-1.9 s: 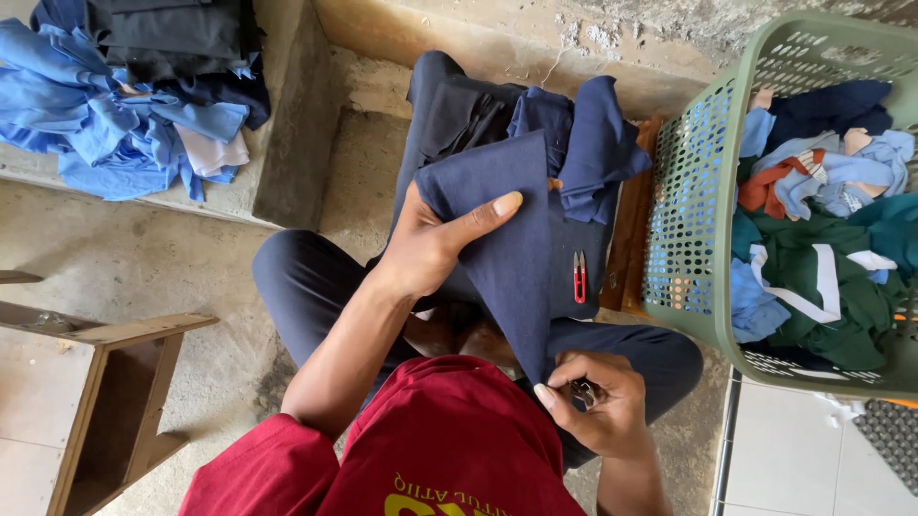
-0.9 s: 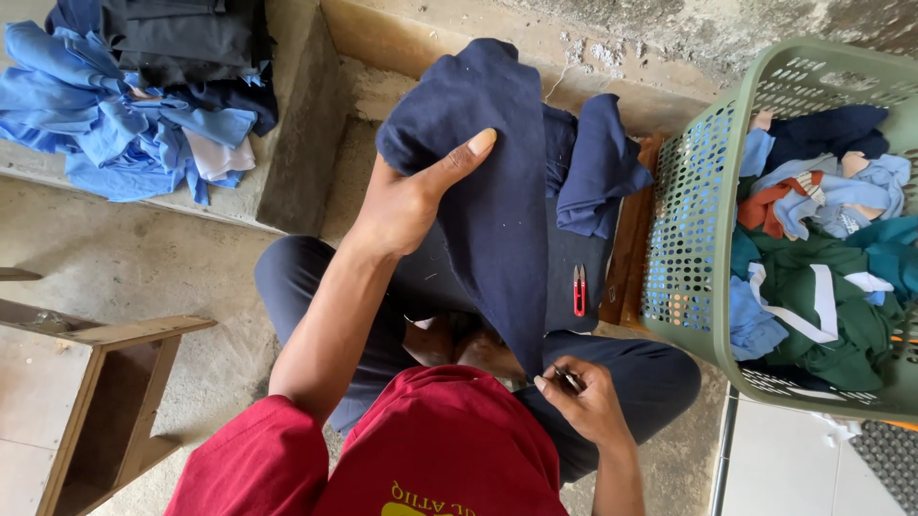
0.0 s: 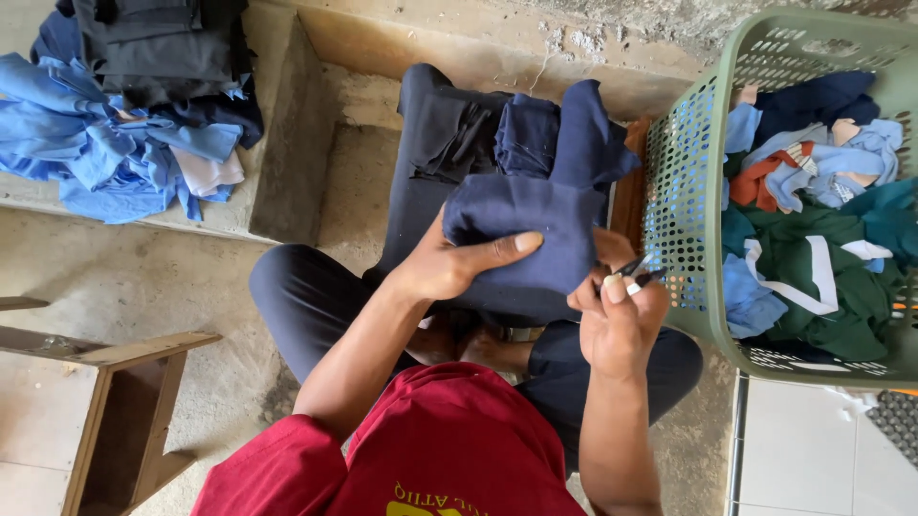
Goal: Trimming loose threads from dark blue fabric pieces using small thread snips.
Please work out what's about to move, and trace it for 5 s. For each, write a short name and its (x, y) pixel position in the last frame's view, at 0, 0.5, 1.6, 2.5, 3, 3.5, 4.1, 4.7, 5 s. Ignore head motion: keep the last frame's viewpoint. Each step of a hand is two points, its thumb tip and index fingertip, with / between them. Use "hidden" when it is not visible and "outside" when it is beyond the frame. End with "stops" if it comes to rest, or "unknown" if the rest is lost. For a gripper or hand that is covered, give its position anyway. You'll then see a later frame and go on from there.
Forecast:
dark blue fabric piece: (528, 226) (520, 235) (495, 330) (522, 232) (507, 209) (516, 218) (508, 211) (518, 227) (507, 215)
black and silver thread snips: (634, 275) (663, 262) (595, 267) (630, 249) (654, 280) (633, 283) (663, 292) (642, 279) (649, 277)
left hand: (537, 236)/(547, 226) (525, 238)/(535, 233) (550, 289)/(495, 308) (515, 246)/(564, 261) (543, 241)/(536, 227) (564, 271)/(557, 239) (564, 258)/(556, 228) (571, 286)/(570, 244) (558, 268)/(558, 230)
right hand: (603, 276)/(577, 239) (584, 232)/(611, 228) (529, 262)/(533, 258) (566, 221)/(572, 218) (586, 249)/(594, 243) (569, 274)/(573, 265) (601, 267)/(594, 285) (574, 247)/(572, 250) (594, 246)/(586, 270)

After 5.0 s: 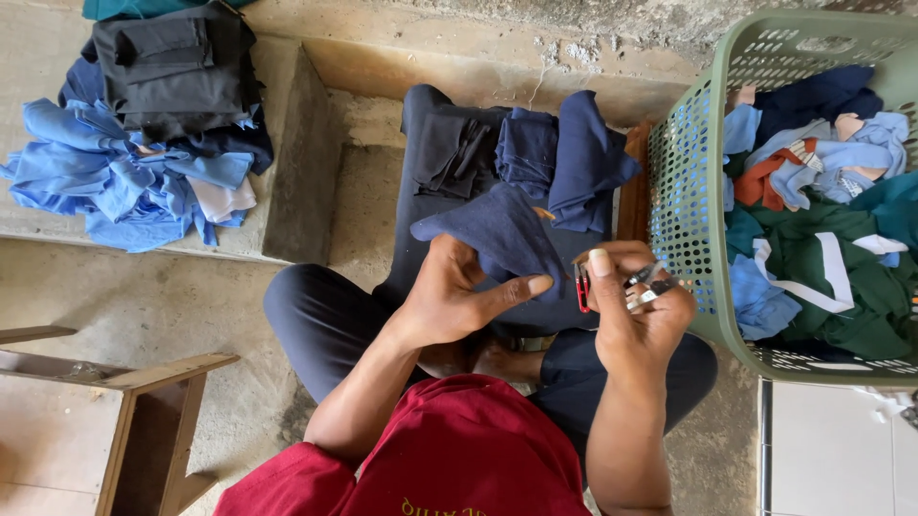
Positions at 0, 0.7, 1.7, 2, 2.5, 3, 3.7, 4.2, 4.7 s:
dark blue fabric piece: (499, 232) (521, 251) (527, 255) (540, 297) (518, 289) (509, 269) (491, 257) (474, 249) (466, 260)
black and silver thread snips: (645, 285) (616, 286) (608, 291) (612, 283) (625, 306) (618, 298) (622, 333) (633, 349) (653, 360)
left hand: (551, 280)/(549, 244) (554, 306)/(548, 271) (509, 242)/(523, 231) (521, 271)/(545, 289) (522, 275)/(531, 259) (537, 292)/(545, 280) (552, 285)/(556, 261) (546, 276)/(519, 188) (557, 300)/(449, 161)
right hand: (589, 257)/(583, 281) (556, 274)/(561, 279) (554, 266)/(573, 267) (557, 262)/(574, 259) (558, 295)/(568, 284) (565, 299)/(565, 274) (555, 309)/(578, 301) (564, 323)/(587, 319) (584, 318)/(605, 312)

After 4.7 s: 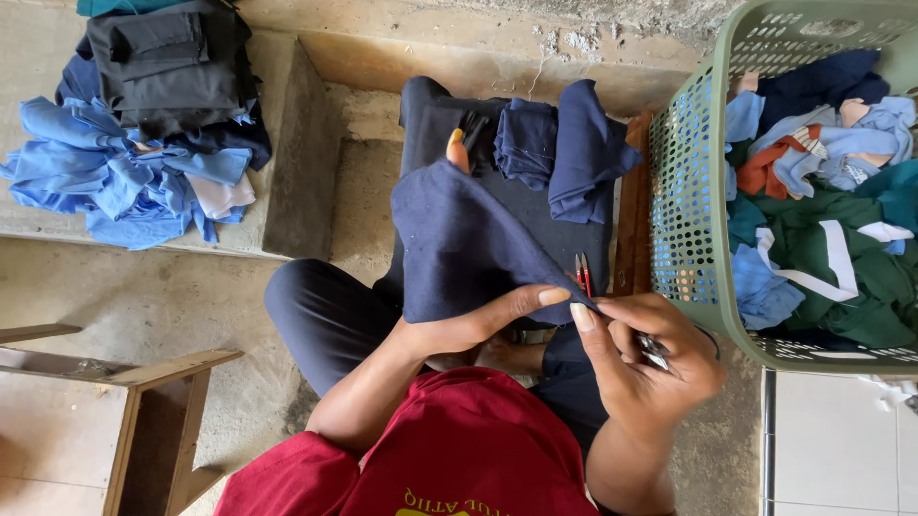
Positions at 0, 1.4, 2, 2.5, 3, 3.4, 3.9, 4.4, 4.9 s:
dark blue fabric piece: (462, 251) (458, 264) (450, 272) (451, 279) (450, 280) (452, 281) (451, 284) stops
black and silver thread snips: (651, 350) (610, 319) (606, 319) (606, 321) stops
left hand: (554, 291)/(443, 151) (564, 296)/(455, 141) (568, 304)/(482, 170) (568, 307)/(501, 192) (573, 309)/(523, 212) (575, 311)/(541, 229) (574, 317)/(555, 255) (572, 317)/(566, 273) (574, 318)/(578, 293)
right hand: (582, 308)/(603, 302) (614, 326)/(610, 296) (615, 327)/(601, 305) (617, 332)/(600, 306) (617, 329)/(601, 311) (617, 329)/(603, 309) (622, 325)/(608, 309) (619, 337)/(600, 311) (617, 334)/(602, 313)

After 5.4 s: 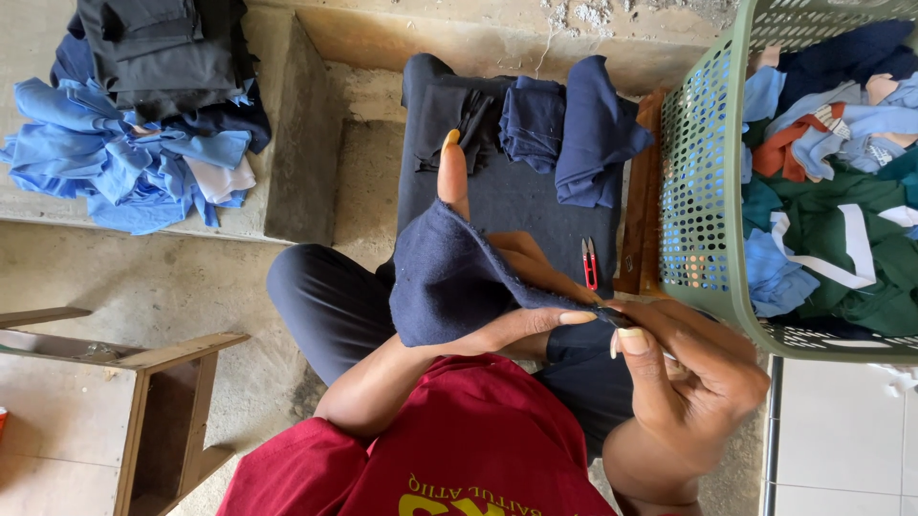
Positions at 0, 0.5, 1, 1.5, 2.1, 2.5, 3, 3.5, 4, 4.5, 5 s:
dark blue fabric piece: (453, 280) (455, 280) (452, 279) (472, 273) (459, 280) (456, 285) (456, 288) (455, 288) (458, 289) (480, 266) (501, 220)
black and silver thread snips: (618, 318) (620, 320) (632, 328) (663, 349) (647, 332) (621, 321) (620, 326) (620, 326) (620, 323) (641, 309) (598, 249)
left hand: (581, 310)/(589, 278) (578, 307)/(588, 281) (578, 316)/(565, 208) (573, 315)/(485, 139) (567, 308)/(484, 150) (572, 319)/(554, 209) (575, 317)/(529, 177) (573, 317)/(545, 194) (573, 320)/(503, 174) (582, 294)/(516, 141) (574, 236)/(570, 149)
right hand: (629, 326)/(618, 304) (627, 330)/(614, 304) (641, 353)/(618, 309) (606, 308)/(614, 299) (660, 360)/(642, 292) (640, 336)/(632, 298) (637, 338)/(628, 304) (639, 331)/(629, 307) (643, 329)/(632, 321) (661, 329)/(628, 281) (563, 239)/(569, 224)

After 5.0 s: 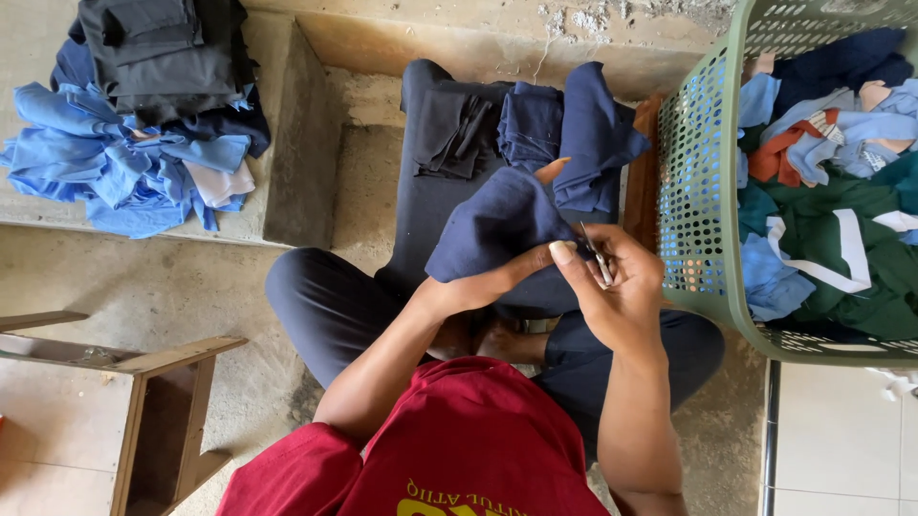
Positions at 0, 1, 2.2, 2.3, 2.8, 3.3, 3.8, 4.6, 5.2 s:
dark blue fabric piece: (499, 226) (485, 255) (456, 276) (456, 276) (455, 276) (453, 279) stops
black and silver thread snips: (595, 255) (640, 295) (602, 320) (602, 320) (600, 323) (599, 326) (611, 323) (602, 344) (607, 338)
left hand: (571, 243)/(567, 157) (569, 265)/(569, 269) (547, 313)/(573, 314) (547, 313)/(572, 314) (549, 312)/(574, 316) (550, 317)/(572, 321) (543, 316)/(568, 317) (541, 330)/(559, 318) (546, 330)/(572, 324)
right hand: (560, 245)/(567, 231) (596, 299)/(610, 253) (611, 329)/(603, 315) (609, 328)/(600, 318) (610, 329)/(611, 327) (604, 333)/(599, 302) (613, 334)/(617, 307) (612, 356)/(598, 321) (615, 348)/(606, 317)

